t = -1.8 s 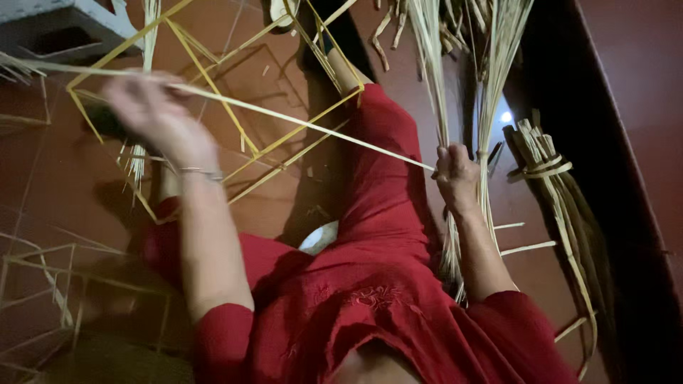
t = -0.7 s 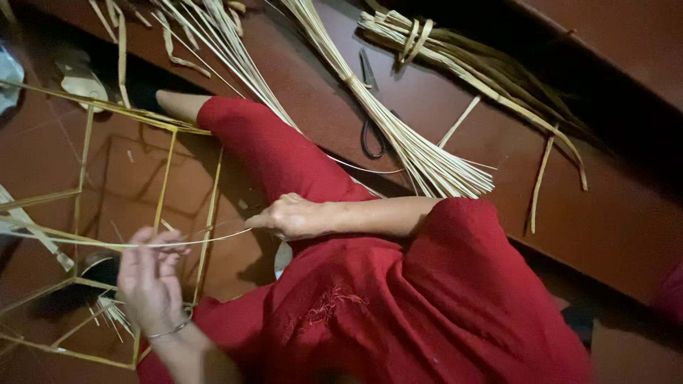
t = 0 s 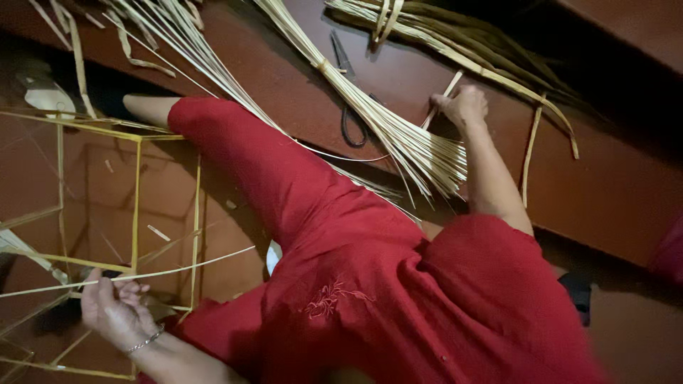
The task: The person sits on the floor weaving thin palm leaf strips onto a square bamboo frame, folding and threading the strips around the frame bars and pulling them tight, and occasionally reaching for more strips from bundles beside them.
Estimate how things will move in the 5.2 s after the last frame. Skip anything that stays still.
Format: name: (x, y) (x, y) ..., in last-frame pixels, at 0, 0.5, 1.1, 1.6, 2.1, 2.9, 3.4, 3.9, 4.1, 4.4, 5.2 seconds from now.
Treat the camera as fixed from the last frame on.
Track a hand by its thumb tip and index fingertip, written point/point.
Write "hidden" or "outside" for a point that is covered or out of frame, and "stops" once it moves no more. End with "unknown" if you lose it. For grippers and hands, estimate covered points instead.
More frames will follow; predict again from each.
tied bundle of wide dried leaf strips: (438, 41) (399, 41) (409, 69) (411, 71) (396, 67) (385, 53) (348, 70) (345, 71) (350, 71) (361, 48) (181, 193)
long thin pale strip: (117, 278) (118, 287) (119, 297) (115, 307) (109, 312) (101, 309) (93, 306) (77, 305) (69, 302) (66, 300) outside
left hand: (101, 275)/(96, 264) (108, 279)/(101, 269) (110, 293)/(91, 280) (112, 297)/(86, 293) (112, 302)/(87, 294) (111, 295)/(89, 288) (116, 295)/(92, 288) (112, 291)/(88, 286) (112, 287)/(92, 281) (116, 279)/(91, 278) (202, 194)/(182, 195)
right hand: (431, 93)/(450, 95) (435, 38)/(435, 43) (316, 174)/(322, 170) (318, 133)/(328, 138) (441, 82)/(453, 58) (446, 58)/(453, 55) (430, 93)/(432, 81) (299, 43)/outside (300, 36)/outside (343, 7)/outside (159, 180)/(142, 169)

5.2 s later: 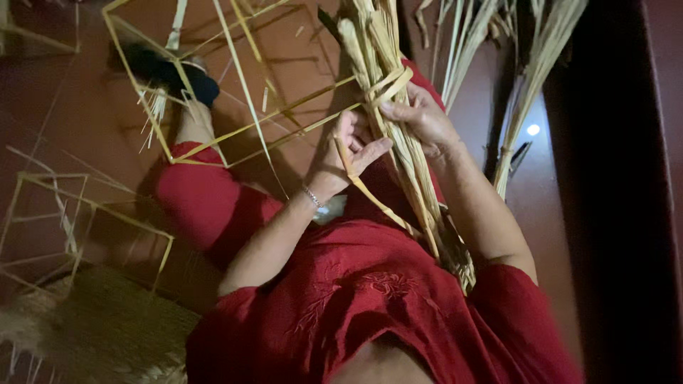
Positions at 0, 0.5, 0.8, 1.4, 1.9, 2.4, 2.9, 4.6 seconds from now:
tied bundle of wide dried leaf strips: (397, 133) (393, 137) (355, 125) (359, 143) (354, 150) (351, 148) (347, 137) hidden
left hand: (383, 144)/(368, 128) (377, 143)/(370, 130) (364, 136)/(362, 106) (348, 137)/(356, 98) (346, 129)/(344, 114) (347, 130)/(343, 101) (352, 131)/(352, 100) (376, 153)/(380, 144)
right hand: (381, 106)/(374, 87) (383, 114)/(375, 97) (356, 162)/(357, 104) (387, 148)/(399, 139) (405, 134)/(400, 139) (390, 142)/(390, 139) (373, 157)/(383, 149) unknown

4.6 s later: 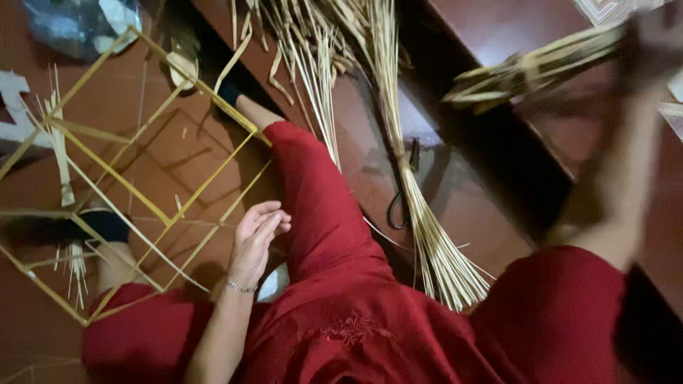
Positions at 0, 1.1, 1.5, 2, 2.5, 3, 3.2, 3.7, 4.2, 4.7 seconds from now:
wide tan leaf strip: hidden (234, 213) (198, 242) (186, 263) (214, 252) (265, 215) (240, 206) (178, 258) (154, 261) (144, 279)
left hand: (275, 215)/(277, 205) (237, 220)/(232, 202) (181, 250)/(178, 237) (191, 272)/(190, 266) (186, 286)/(183, 284) (213, 256)/(204, 248) (164, 260)/(157, 256) (101, 285)/(93, 276) (93, 276)/(94, 271) (95, 292)/(91, 294)

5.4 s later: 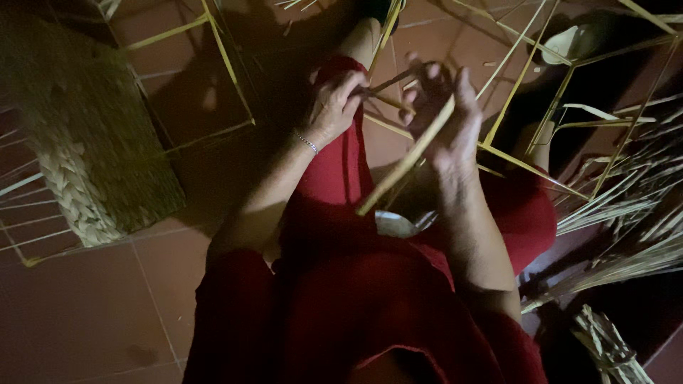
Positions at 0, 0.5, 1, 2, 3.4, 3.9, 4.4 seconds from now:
long thin pale strip: (507, 59) (507, 59) (507, 59) (507, 59) (434, 60) (388, 58) (386, 66)
wide tan leaf strip: (432, 123) (443, 84) (365, 123) (374, 118) (363, 143) (384, 147) (419, 140)
left hand: (363, 92)/(371, 80) (357, 100)/(370, 94) (362, 96)/(374, 76) (359, 100)/(368, 102) (395, 18)/(395, 22) (379, 59)/(379, 53) (373, 90)/(373, 85)
right hand: (468, 72)/(430, 79) (449, 92)/(415, 103) (371, 131)/(363, 124) (381, 133)/(380, 119) (361, 160)/(363, 156) (392, 167)/(386, 171) (426, 139)/(410, 141)

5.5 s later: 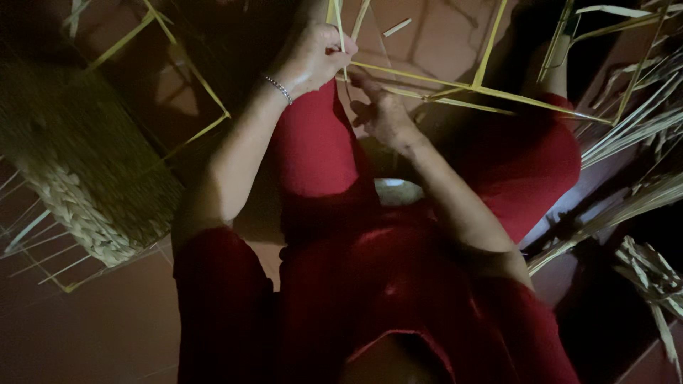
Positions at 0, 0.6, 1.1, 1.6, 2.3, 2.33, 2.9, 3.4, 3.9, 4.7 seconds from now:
long thin pale strip: (340, 37) outside outside outside outside outside outside outside outside outside
wide tan leaf strip: (355, 59) (350, 78) (344, 73) (350, 49) (354, 77) (354, 78) (371, 96) (421, 8) (370, 83) (391, 37)
left hand: (349, 54)/(353, 52) (356, 47)/(355, 51) (352, 48)/(359, 46) (353, 45)/(356, 43) (351, 50)/(356, 48) (350, 50)/(356, 48) (343, 58)/(354, 39) (348, 54)/(354, 39) (347, 61)/(352, 63) (359, 64)/(363, 54)
right hand: (353, 90)/(343, 73) (346, 76)/(344, 81) (341, 81)/(346, 74) (325, 62)/(331, 45) (317, 86)/(322, 93) (320, 87)/(323, 95) (380, 89)/(376, 105) outside (364, 89)/(373, 71) (457, 8)/(410, 14)

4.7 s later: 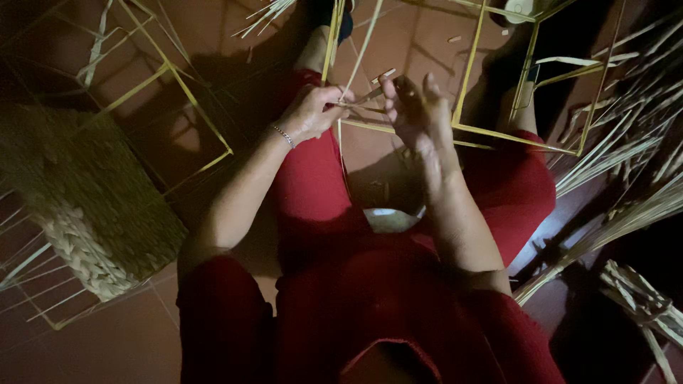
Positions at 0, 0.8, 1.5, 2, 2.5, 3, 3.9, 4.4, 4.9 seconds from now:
long thin pale strip: (363, 48) (335, 64) (302, 88) (312, 88) (343, 92) (394, 79) stops
wide tan leaf strip: (379, 91) (363, 131) (406, 171) (406, 171) (406, 171) (406, 171) (406, 171) (406, 171) (402, 135)
loose bunch of thin pale strips: (603, 160) (603, 160) (603, 160) (563, 209) (594, 271) (602, 190) outside (638, 216) (638, 216)
long thin pale strip: hidden hidden hidden hidden hidden (516, 120) (368, 74) (354, 63) (302, 62)
left hand: (351, 111)/(354, 103) (330, 100)/(333, 79) (312, 116)/(321, 104) (317, 116)/(321, 110) (336, 117)/(339, 106) (483, 202)/(495, 185) outside (295, 9)/(309, 1) (330, 86)/(342, 81)
right hand: (434, 66)/(394, 71) (353, 131)/(358, 137) (442, 199)/(450, 197) (512, 228)/(516, 228) (597, 245)/(595, 247) (555, 207)/(562, 211) (642, 197)/(662, 184) (465, 189)/(457, 183) (394, 143)/(386, 136)

